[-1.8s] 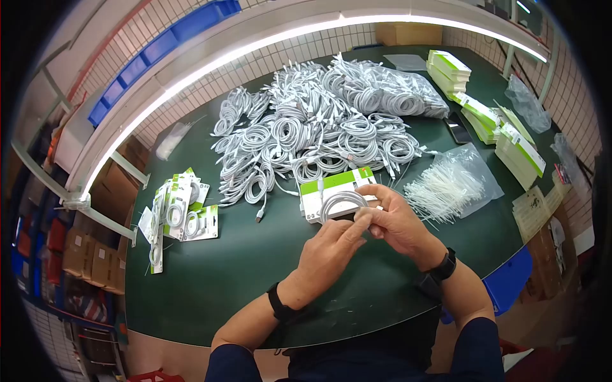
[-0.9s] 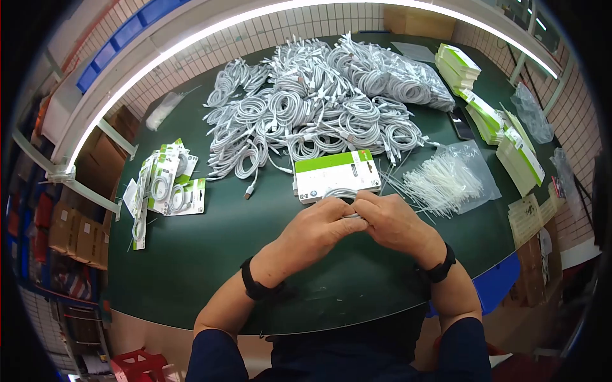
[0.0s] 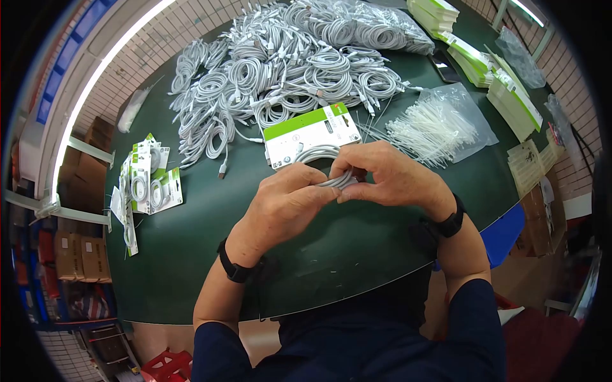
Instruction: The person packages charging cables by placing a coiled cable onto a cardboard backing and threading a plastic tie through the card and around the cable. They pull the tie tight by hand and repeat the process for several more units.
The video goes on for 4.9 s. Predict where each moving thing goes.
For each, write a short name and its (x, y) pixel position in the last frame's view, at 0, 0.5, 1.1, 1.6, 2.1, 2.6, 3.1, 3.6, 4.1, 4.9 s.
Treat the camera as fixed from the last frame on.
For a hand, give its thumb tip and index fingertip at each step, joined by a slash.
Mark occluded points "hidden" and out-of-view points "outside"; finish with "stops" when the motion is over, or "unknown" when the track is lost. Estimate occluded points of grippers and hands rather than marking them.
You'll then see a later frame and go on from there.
coiled white charging cable: (326, 166) (326, 164) (338, 123) (347, 110) (365, 95) (316, 147) (299, 179) (308, 165) (310, 161) (307, 169)
green and white backing card: (312, 136) (312, 136) (319, 133) (316, 131) (299, 159) (306, 185) (294, 217) (312, 179) (310, 170) (309, 177)
left hand: (325, 197)/(337, 191) (318, 198)/(323, 194) (308, 150)/(298, 113) (304, 159)/(302, 116) (286, 159)/(287, 154) (301, 191)/(300, 185) (270, 203)/(312, 209) (313, 204)/(321, 188) (314, 199)/(319, 187) (300, 172)/(302, 165)
right hand: (343, 200)/(337, 176) (343, 196)/(343, 176) (346, 154)/(349, 145) (352, 138)/(355, 129) (369, 126)/(376, 114) (319, 174)/(325, 166) (317, 209)/(314, 205) (322, 199)/(323, 190) (324, 192)/(323, 182) (318, 201)/(310, 190)

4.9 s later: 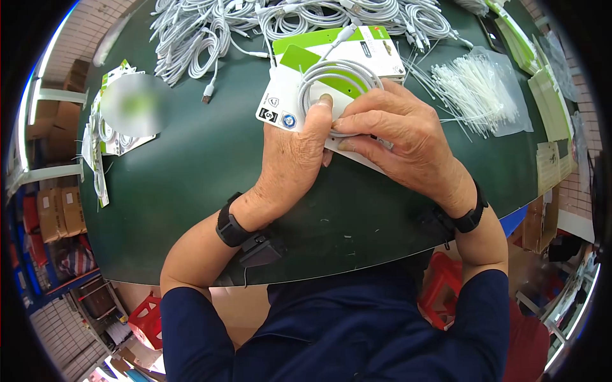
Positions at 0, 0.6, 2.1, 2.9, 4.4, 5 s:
coiled white charging cable: (339, 97) (346, 99) (300, 76) (319, 97) (376, 192) (403, 230)
green and white backing card: (330, 109) (341, 118) (311, 79) (331, 94) (373, 162) (389, 205)
white plastic zip tie: hidden hidden (419, 75) (411, 70) (468, 74) (443, 88)
left hand: (328, 99)/(329, 91) (333, 96)/(340, 95) (289, 74)/(279, 57) (310, 92)/(297, 71) (365, 183)/(377, 152) (374, 214)/(401, 188)
right hand: (349, 146)/(344, 129) (358, 141)/(348, 125) (426, 72)/(432, 68) (427, 79)/(427, 80) (477, 35)/(474, 32) (440, 50)/(435, 41)

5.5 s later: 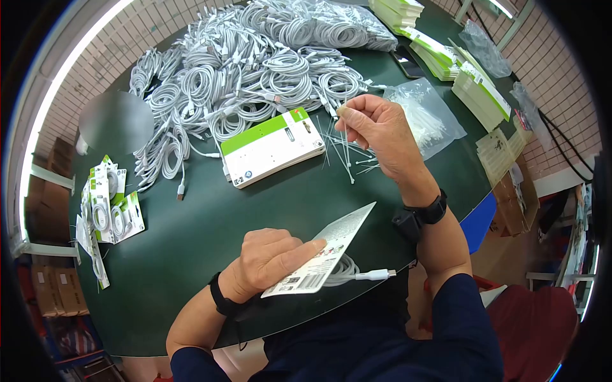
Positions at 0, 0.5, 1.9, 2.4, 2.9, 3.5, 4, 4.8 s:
coiled white charging cable: (341, 271) (359, 284) hidden hidden hidden (337, 269) (263, 150) (266, 145)
green and white backing card: (322, 252) (329, 263) (335, 286) (334, 286) (335, 284) (315, 250) (268, 148) (265, 141)
white plastic zip tie: (346, 138) (329, 166) (331, 227) (329, 227) (327, 248) (321, 218) (274, 199) (277, 202)
left hand: (314, 261)/(324, 239) (311, 269)/(329, 250) (317, 284)/(336, 269) (318, 284)/(335, 266) (319, 280)/(331, 263) (314, 255)/(314, 232) (258, 155)/(249, 144) (259, 148)/(252, 141)
right hand: (340, 111)/(337, 115) (314, 152)/(308, 144) (317, 244)/(316, 233) (317, 245)/(317, 234) (329, 258)/(323, 250) (321, 167)/(314, 146) (299, 203)/(284, 202) (294, 223)/(283, 221)

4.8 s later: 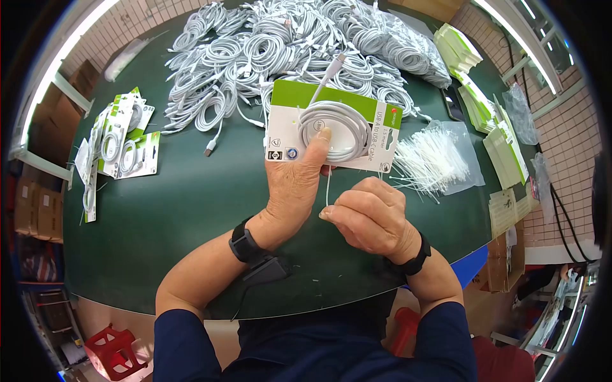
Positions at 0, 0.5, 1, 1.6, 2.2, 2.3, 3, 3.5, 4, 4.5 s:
coiled white charging cable: (334, 131) (342, 140) (344, 144) (347, 146) (354, 153) stops
green and white backing card: (334, 127) (341, 133) (344, 136) (347, 138) (351, 150) (350, 149) (349, 143) (347, 139) stops
white plastic zip tie: (328, 187) (337, 195) (340, 208) (343, 208) (364, 155) (362, 151) (350, 177) (350, 185) stops
left hand: (328, 130)/(320, 122) (336, 138)/(325, 124) (338, 143)/(327, 123) (339, 145)/(328, 126) (347, 157)/(340, 143) (345, 155)/(339, 143) (346, 155)/(338, 137) (345, 155)/(338, 137) (346, 151)/(341, 140) (346, 153)/(342, 144)
right hand: (334, 213)/(331, 206) (342, 188)/(339, 180) (343, 204)/(342, 189) (346, 202)/(342, 190) (359, 166)/(366, 154) (361, 168)/(362, 151) (359, 190)/(353, 179) (356, 187)/(358, 181) (354, 187)/(356, 180) (352, 188)/(353, 183)

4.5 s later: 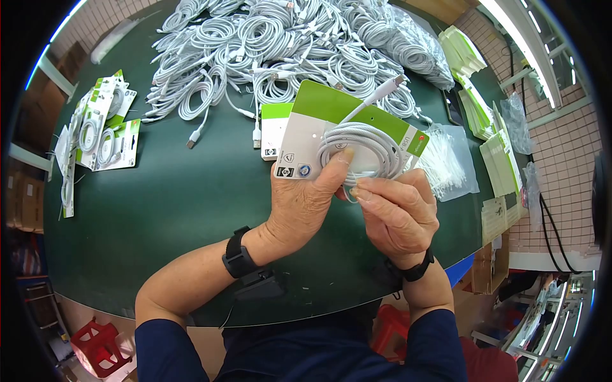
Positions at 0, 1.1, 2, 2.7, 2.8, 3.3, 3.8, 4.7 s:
coiled white charging cable: (360, 154) (355, 156) (370, 196) (369, 212) (368, 213) (363, 253) (355, 209) (364, 167)
green and white backing card: (351, 138) (353, 146) (381, 179) (375, 194) (376, 196) (368, 224) (346, 191) (367, 169)
white plastic zip tie: (351, 198) (342, 194) hidden hidden hidden (369, 182) (385, 182) hidden
left hand: (351, 157)/(346, 145) (345, 157)/(342, 149) (361, 189)/(362, 173) (357, 207)/(357, 193) (357, 208)/(357, 194) (367, 230)/(367, 217) (354, 190)/(351, 180) (350, 140)/(328, 95)
right hand: (353, 196)/(359, 193) (354, 188)/(353, 180) (375, 164)/(361, 158) (366, 196)/(344, 181) (367, 192)/(354, 182) (372, 158)/(373, 167) (385, 183)/(388, 185) (393, 152)/(387, 138)

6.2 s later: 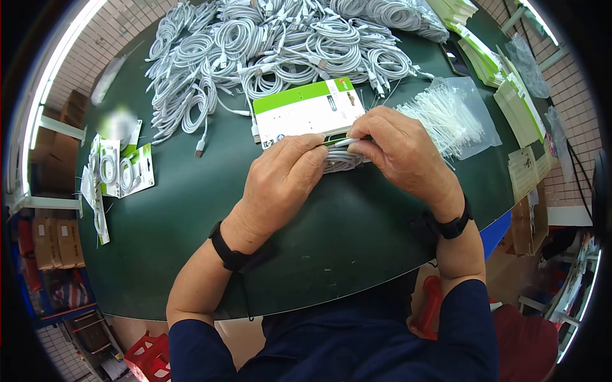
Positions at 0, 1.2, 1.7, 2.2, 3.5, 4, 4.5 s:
coiled white charging cable: (339, 159) (350, 191) hidden hidden (352, 213) (353, 214) (359, 214)
green and white backing card: (337, 145) (338, 178) (353, 219) (353, 230) (350, 195) (351, 196) (356, 197)
white plastic zip tie: hidden (341, 154) (369, 171) (371, 172) (345, 166) (346, 166) (345, 172)
left hand: (320, 161)/(321, 151) (323, 195)/(328, 186) (320, 245)/(331, 225) (320, 259)/(329, 245) (326, 210)/(330, 207) (327, 215)/(332, 208) (330, 216)/(338, 205)
right hand: (353, 147)/(362, 135) (384, 167)/(389, 154) (388, 127)/(394, 125) (392, 121)/(392, 121) (343, 184)/(347, 181) stops

